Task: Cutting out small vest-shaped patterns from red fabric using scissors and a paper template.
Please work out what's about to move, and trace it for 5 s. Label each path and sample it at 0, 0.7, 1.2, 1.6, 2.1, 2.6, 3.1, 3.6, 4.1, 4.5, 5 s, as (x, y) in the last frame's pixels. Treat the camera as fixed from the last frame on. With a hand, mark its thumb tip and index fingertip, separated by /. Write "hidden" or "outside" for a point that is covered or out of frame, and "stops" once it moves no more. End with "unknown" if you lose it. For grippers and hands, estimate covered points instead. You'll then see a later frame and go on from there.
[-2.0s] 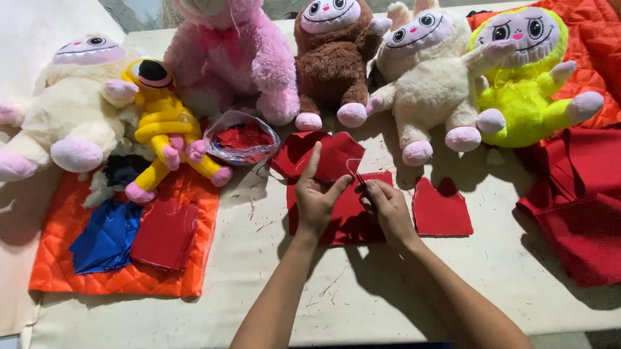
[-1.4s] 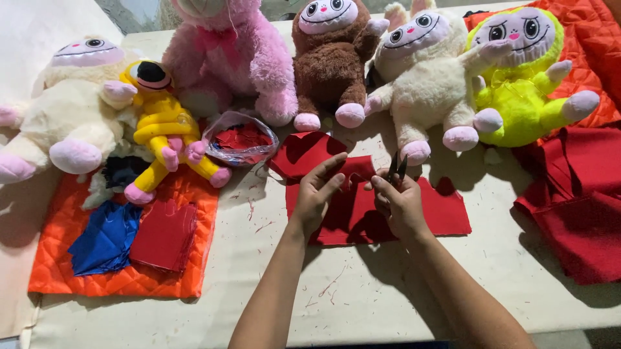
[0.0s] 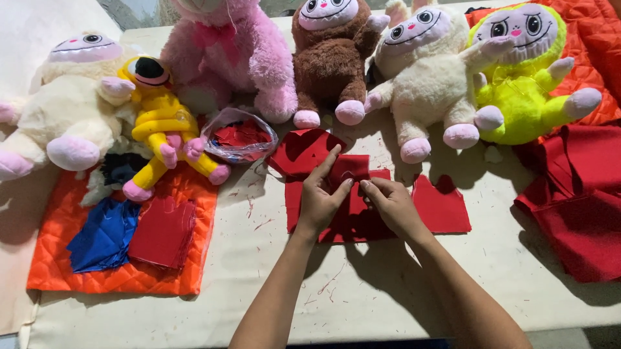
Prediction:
small red vest-shaped fabric piece: (348, 173) (349, 172) (352, 172) (351, 171) (352, 171) (350, 172) (351, 171) (352, 172) (353, 179) stops
thread snips with black blades: (367, 188) (365, 189) (360, 189) (359, 189) (358, 188) (362, 188) (361, 187) (359, 189) (355, 195) hidden hidden
left hand: (351, 182)/(337, 144) (350, 182)/(336, 142) (356, 188)/(341, 145) (355, 189)/(339, 146) (354, 190)/(343, 147) (355, 190)/(340, 147) (356, 190)/(340, 147) (356, 194)/(342, 149) (350, 201)/(344, 156) (349, 205)/(346, 158) (352, 210)/(349, 162)
right hand: (364, 182)/(358, 195) (363, 184)/(361, 200) (361, 183)/(361, 200) (361, 183)/(362, 200) (360, 183)/(363, 201) (362, 183)/(359, 194) (361, 182)/(360, 198) (361, 185)/(360, 197) (356, 194)/(358, 206) (359, 199)/(363, 209) (355, 196)/(356, 209)

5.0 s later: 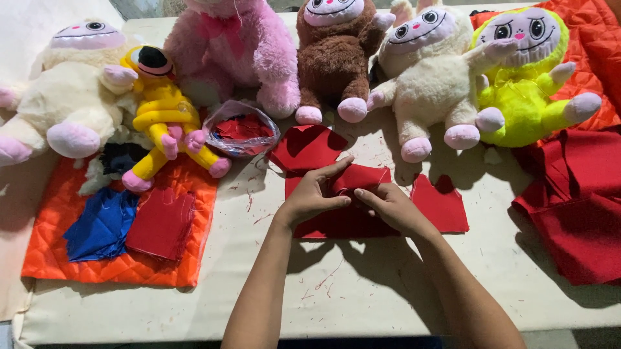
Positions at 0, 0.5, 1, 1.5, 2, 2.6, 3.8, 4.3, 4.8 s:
small red vest-shaped fabric piece: (358, 178) (363, 185) (367, 194) (365, 188) (355, 164) (369, 177) (336, 182) (355, 225) (346, 190)
thread snips with black blades: hidden hidden hidden hidden hidden (396, 167) (364, 181) (373, 178) (384, 169)
left hand: (352, 206)/(351, 158) (350, 216)/(358, 168) (348, 223)/(362, 176) (345, 223)/(359, 169) (346, 203)/(347, 153) (328, 175)/(328, 158) (324, 161)/(327, 160) (358, 198)/(364, 212) (344, 177)/(352, 171)
right hand: (356, 192)/(356, 205) (353, 205)/(353, 209) (354, 212)/(364, 215) (352, 208)/(355, 211) (371, 172)/(370, 172) (375, 170)/(378, 173) (348, 199)/(348, 189) (360, 193)/(359, 187) (368, 178)/(368, 175)

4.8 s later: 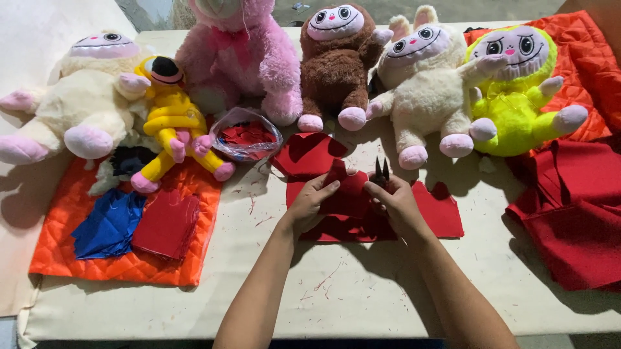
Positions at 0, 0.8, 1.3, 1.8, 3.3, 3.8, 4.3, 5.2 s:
small red vest-shaped fabric piece: (345, 194) (343, 198) (341, 213) (342, 214) (347, 200) (346, 199) (339, 188) (344, 185)
thread snips with black blades: (381, 174) (377, 177) (358, 189) hidden (364, 181) (373, 179) (365, 182) (372, 179)
left hand: (343, 180)/(351, 176) (339, 175)/(342, 178) (350, 187)/(355, 190) (353, 192)/(358, 192) (351, 184)/(352, 179) (350, 184)/(351, 180) (332, 170)/(340, 175) (355, 190)/(348, 182)
right hand: (366, 183)/(366, 180) (361, 187)/(364, 188) (361, 180)/(356, 200) (366, 183)/(358, 195) (370, 174)/(366, 196) (380, 171)/(371, 193) (349, 189)/(352, 195) (384, 168)/(369, 190)

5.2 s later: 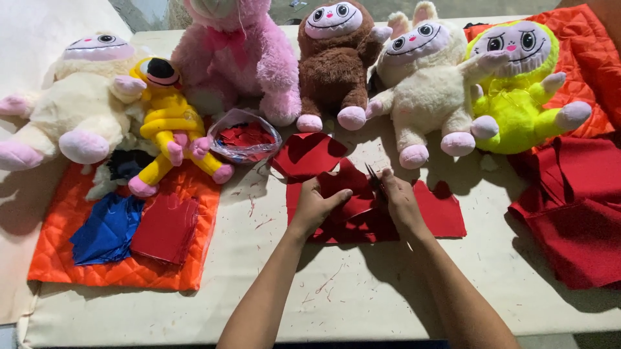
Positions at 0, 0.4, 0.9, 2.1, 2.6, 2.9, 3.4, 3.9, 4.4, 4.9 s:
small red vest-shaped fabric piece: (345, 190) (349, 190) (348, 189) (419, 214) (415, 211) stops
thread snips with black blades: (374, 179) (375, 176) (378, 175) (461, 200) (458, 199) (410, 194) (410, 200) (352, 187) (392, 167) (386, 172)
folded red fabric rectangle: (309, 155) (309, 155) (309, 155) (309, 155) (309, 155) (309, 155) (309, 155) (310, 154) (356, 182) (346, 176)
left hand: (356, 191)/(349, 182) (355, 196)/(352, 182) (351, 191)/(348, 182) (345, 183)/(352, 180) (344, 183)/(352, 180) (345, 182)/(352, 179) (321, 168)/(328, 164) (280, 166)/(274, 150) (365, 201)/(368, 199) (337, 181)/(335, 168)
right hand: (385, 168)/(371, 191) (361, 184)/(368, 191) (367, 180)/(370, 184) (445, 204)/(451, 209) (437, 200)/(450, 183) (407, 215)/(415, 193) (406, 211)/(411, 190) (353, 194)/(354, 183) (363, 176)/(379, 181) (367, 180)/(377, 187)

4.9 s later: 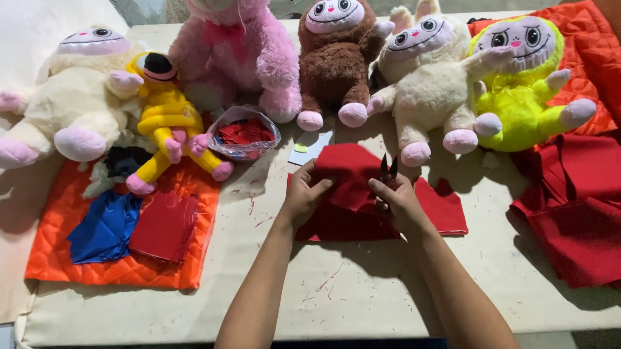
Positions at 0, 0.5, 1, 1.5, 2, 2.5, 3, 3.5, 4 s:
thread snips with black blades: (388, 171) (371, 185) (390, 192) (385, 188) (382, 195) (371, 202) (378, 181) (366, 194) (371, 192)
folded red fabric rectangle: (347, 174) (343, 199) (352, 188) (339, 199) (344, 203) (338, 225) (342, 179) (332, 206) (339, 205)
left hand: (339, 179)/(337, 167) (330, 171)/(332, 167) (333, 190)/(340, 183) (298, 176)/(316, 167) (330, 184)/(337, 160) (340, 213)/(342, 198) (319, 167)/(332, 159) (324, 182)/(312, 149) (323, 177)/(322, 168)
right hand: (369, 178)/(380, 186) (351, 206)/(357, 199) (384, 183)/(376, 180) (390, 197)/(381, 171) (388, 202)/(377, 186) (366, 216)/(368, 221) (366, 177)/(363, 186) (344, 203)/(351, 206) (357, 191)/(359, 183)

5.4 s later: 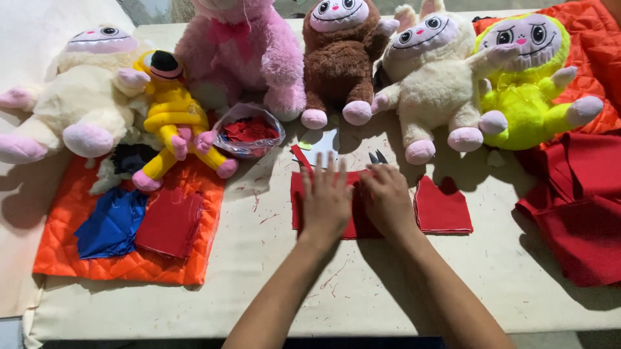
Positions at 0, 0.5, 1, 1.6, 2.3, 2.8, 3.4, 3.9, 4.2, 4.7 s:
white paper vest template: (318, 147) (318, 147) (318, 147) (332, 147) (371, 175) (374, 161) stops
yellow tailor's chalk: (305, 145) (305, 145) hidden hidden (345, 184) (310, 164) (370, 158) stops
left hand: (352, 185)/(345, 162) (303, 165)/(286, 145) (320, 154)/(303, 137) (313, 154)/(307, 141) (350, 182)/(350, 186) (315, 163)/(314, 156) (353, 186)/(352, 170) (335, 195)/(320, 173) (369, 219)/(359, 183) (316, 183)/(298, 157)
right hand: (362, 185)/(359, 176) (359, 191)/(355, 181) (358, 190)/(356, 179) (360, 191)/(356, 179) (419, 158)/(397, 158) (378, 173)/(401, 147) (372, 173)/(387, 151) (357, 193)/(349, 176) (360, 197)/(350, 177) (354, 196)/(348, 176)

